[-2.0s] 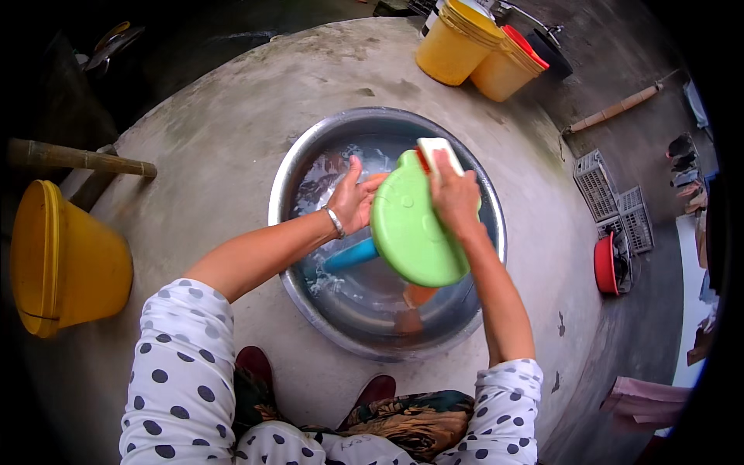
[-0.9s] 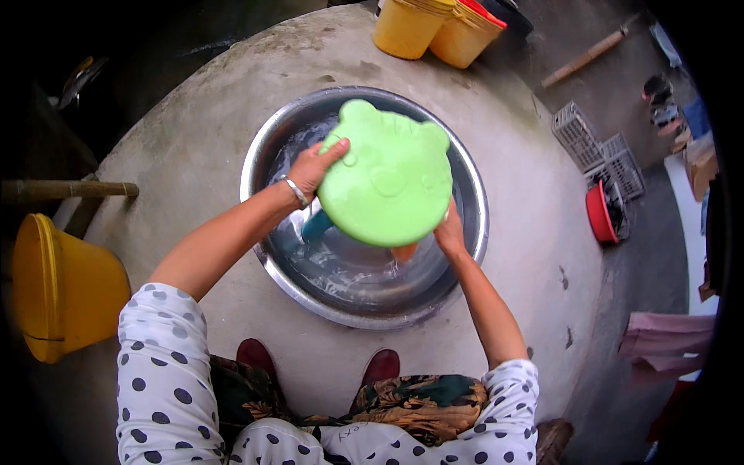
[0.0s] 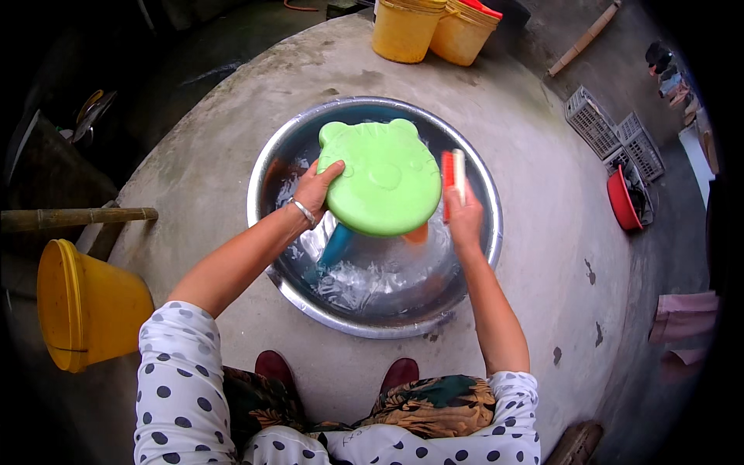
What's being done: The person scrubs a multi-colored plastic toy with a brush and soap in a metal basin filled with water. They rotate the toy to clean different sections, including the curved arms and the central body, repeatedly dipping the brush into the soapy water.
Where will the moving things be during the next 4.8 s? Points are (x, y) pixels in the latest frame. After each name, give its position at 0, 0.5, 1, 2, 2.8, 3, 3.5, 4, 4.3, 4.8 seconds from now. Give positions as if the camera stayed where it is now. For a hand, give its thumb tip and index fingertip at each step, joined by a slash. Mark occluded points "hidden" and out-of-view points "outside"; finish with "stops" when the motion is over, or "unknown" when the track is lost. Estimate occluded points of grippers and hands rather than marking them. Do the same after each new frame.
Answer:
green, orange and blue plastic toy stool: (379, 186) (375, 192) (367, 187) (367, 198) (390, 196) (384, 192) (389, 172) (399, 178) (404, 177) (415, 190)
white scrub brush with red bristles: (455, 180) (409, 151) (445, 181) (451, 209) (392, 220) (400, 232) (450, 268) (557, 305) (506, 337) (491, 341)
left hand: (339, 163)/(342, 160) (317, 159)/(334, 166) (314, 168)/(328, 169) (312, 180)/(329, 190) (356, 220)/(363, 226) (339, 199)/(351, 204) (342, 175)/(357, 183) (349, 188)/(356, 189) (349, 181)/(358, 182) (359, 186)/(365, 188)
right hand: (451, 187)/(455, 172) (409, 176)/(413, 147) (439, 188)/(446, 173) (443, 206)/(435, 187) (388, 223)/(385, 201) (394, 240)/(393, 215) (426, 276)/(430, 254) (521, 313)/(508, 293) (497, 343)/(486, 338) (500, 392)/(522, 392)

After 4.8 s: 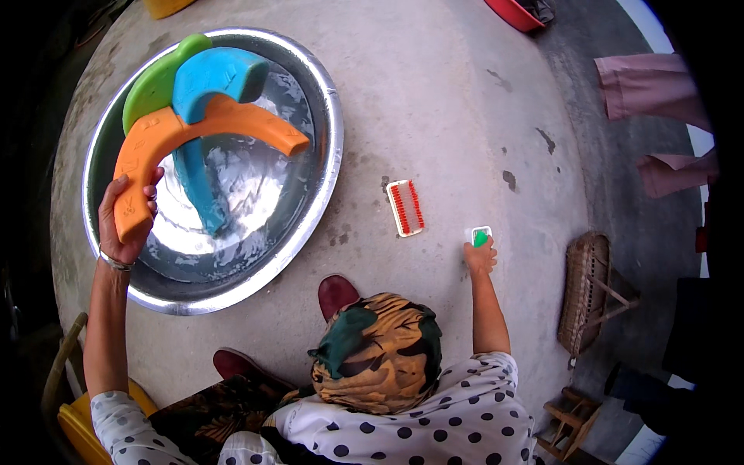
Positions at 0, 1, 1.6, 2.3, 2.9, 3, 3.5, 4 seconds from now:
green, orange and blue plastic toy stool: (192, 122) (190, 127) (189, 130) (190, 132) (188, 119) (178, 132) (177, 142) (178, 139)
green soap bar: (480, 241) (89, 249) (117, 142) (129, 138) (102, 207) (102, 188) (145, 142) (140, 166)
left hand: (127, 175)/(149, 163) (121, 182)/(168, 156) (140, 184)/(178, 170) (139, 181)/(176, 164) (136, 163)/(169, 146) (132, 160)/(165, 148) (136, 150)/(168, 149) (134, 151)/(168, 150)
right hand: (467, 247)/(491, 236) (206, 211)/(174, 164) (152, 145)/(138, 118) (161, 144)/(158, 110) (166, 188)/(139, 140) (192, 143)/(156, 116) (228, 113)/(197, 99) (248, 126)/(213, 111)

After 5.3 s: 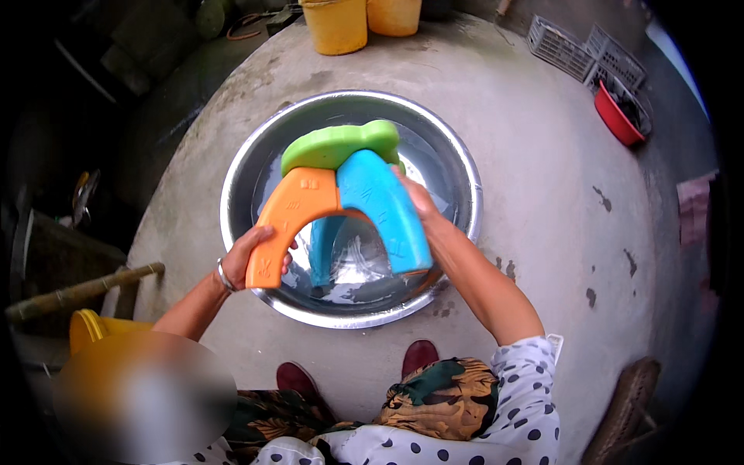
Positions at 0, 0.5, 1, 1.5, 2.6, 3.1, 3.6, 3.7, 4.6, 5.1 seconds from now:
green, orange and blue plastic toy stool: (339, 192) (337, 190) (338, 194) (342, 198) (332, 197) (347, 206) (353, 200) (363, 207) (355, 209) (366, 211)
green soap bar: hidden hidden (421, 257) (403, 215) (386, 254) (210, 238) (247, 257) (275, 226) (331, 222) (345, 212)
left hand: (273, 227)/(292, 231) (271, 225)/(288, 226) (278, 225)/(292, 223) (285, 222)/(299, 218) (286, 209)/(307, 214) (331, 199)/(365, 207) (357, 212)/(391, 207) (374, 219)/(400, 204) (417, 233)/(441, 215) (438, 259)/(462, 241)
right hand: (396, 166)/(376, 174) (405, 181)/(380, 197) (405, 184)/(388, 195) (421, 217)/(416, 182) (419, 256)/(400, 219) (302, 215)/(278, 196) (342, 242)/(323, 218) (367, 221)/(357, 203) (420, 221)/(400, 204) (426, 211)/(404, 199)

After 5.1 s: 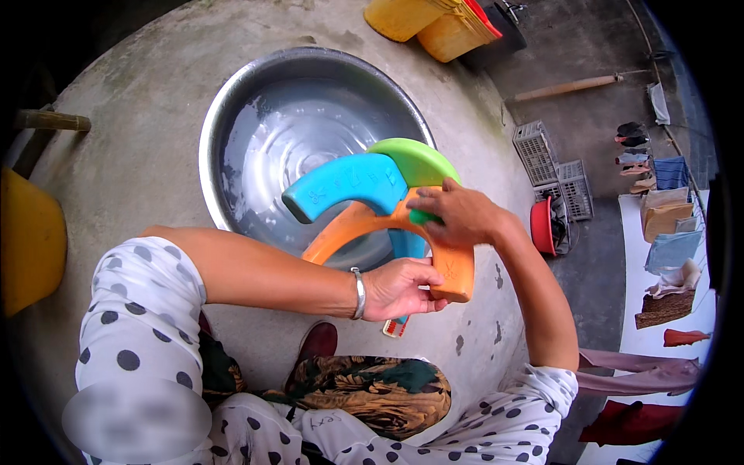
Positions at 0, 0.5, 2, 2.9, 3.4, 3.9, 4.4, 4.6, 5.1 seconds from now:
green, orange and blue plastic toy stool: (393, 207) (388, 212) (412, 217) (409, 224) (409, 223) (423, 203) (390, 173) stops
white scrub brush with red bristles: (395, 324) (395, 324) (395, 324) (395, 324) (395, 324) (395, 324) (396, 314) (432, 302) (380, 157)
green soap bar: (422, 215) (408, 215) (468, 273) (424, 369) stops
left hand: (444, 278)/(457, 271) (428, 291)/(445, 286) (384, 207)/(388, 202) (368, 202)/(372, 219) (387, 164)/(388, 216) (382, 201)/(371, 182) (326, 179)/(331, 176) (328, 200)/(336, 189) (341, 218)/(347, 193)
right hand: (430, 232)/(411, 210) (417, 229)/(404, 213) (445, 268)/(465, 244) (429, 345)/(440, 344) (379, 206)/(409, 185) (409, 298)/(430, 293) (387, 315)/(404, 314) (422, 299)/(428, 296) (360, 177)/(383, 135)

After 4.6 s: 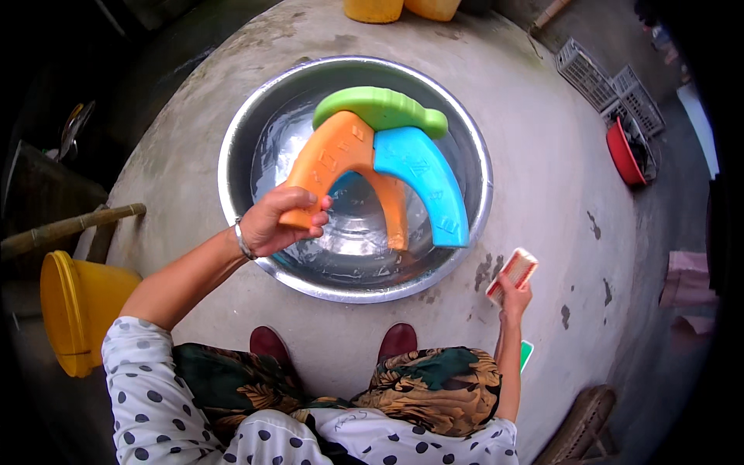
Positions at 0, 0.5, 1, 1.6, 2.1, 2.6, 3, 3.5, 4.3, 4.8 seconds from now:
green, orange and blue plastic toy stool: (372, 155) (364, 151) (339, 145) (338, 143) (335, 144) (340, 150) (338, 150) (344, 149) (346, 147) (339, 136)
white scrub brush with red bristles: (511, 277) (277, 143) (255, 138) (250, 137) (247, 144) (260, 130) (238, 146) (263, 132) (220, 120) (178, 101)
left hand: (313, 201)/(327, 188) (333, 214)/(342, 187) (300, 208)/(313, 200) (298, 217)/(314, 206) (308, 229)/(319, 196) (315, 242)/(326, 201) (310, 228)/(323, 193) (311, 228)/(324, 191) (315, 226)/(328, 173) (327, 219)/(344, 164)
right hand: (501, 275)/(509, 271) (341, 167)/(341, 117) (310, 164)/(308, 131) (318, 166)/(323, 139) (315, 174)/(329, 148) (333, 157)/(349, 134) (323, 185)/(327, 155) (340, 161)/(348, 136) (332, 158)/(334, 122) (364, 135)/(350, 106)

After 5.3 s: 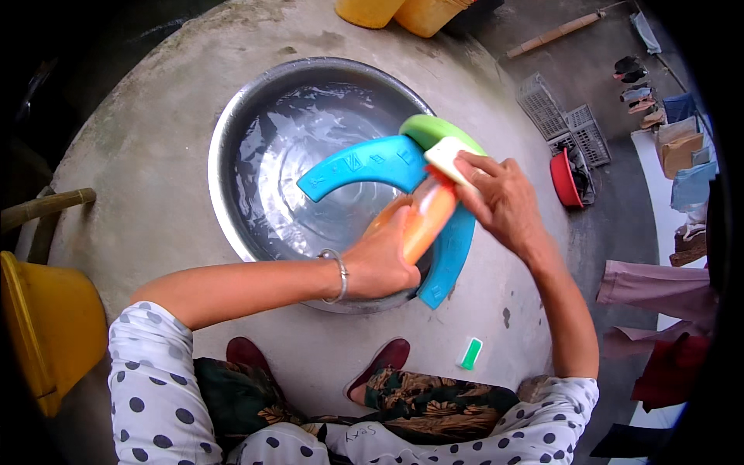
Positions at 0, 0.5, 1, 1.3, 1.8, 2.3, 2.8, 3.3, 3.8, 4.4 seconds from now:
green, orange and blue plastic toy stool: (418, 192) (438, 224) (438, 228) (441, 233) (438, 235) (441, 236) (438, 229) (421, 203) (406, 186) (382, 171)
white scrub brush with red bristles: (456, 166) (466, 215) (454, 238) (466, 232) (441, 259) (434, 280) (460, 239) (452, 180) (423, 160) (349, 158)
left hand: (410, 270)/(415, 210) (436, 322)/(419, 290) (438, 338)/(423, 311) (438, 346)/(423, 319) (432, 342)/(418, 314) (431, 339)/(418, 311) (433, 330)/(423, 296) (420, 283)/(420, 254) (407, 256)/(404, 247) (348, 224)/(357, 216)
right hand: (463, 192)/(457, 165) (467, 248)/(478, 240) (458, 260)/(472, 245) (464, 255)/(470, 241) (454, 276)/(463, 266) (449, 296)/(456, 286) (466, 272)/(467, 240) (446, 219)/(449, 189) (422, 192)/(423, 156) (349, 179)/(350, 151)

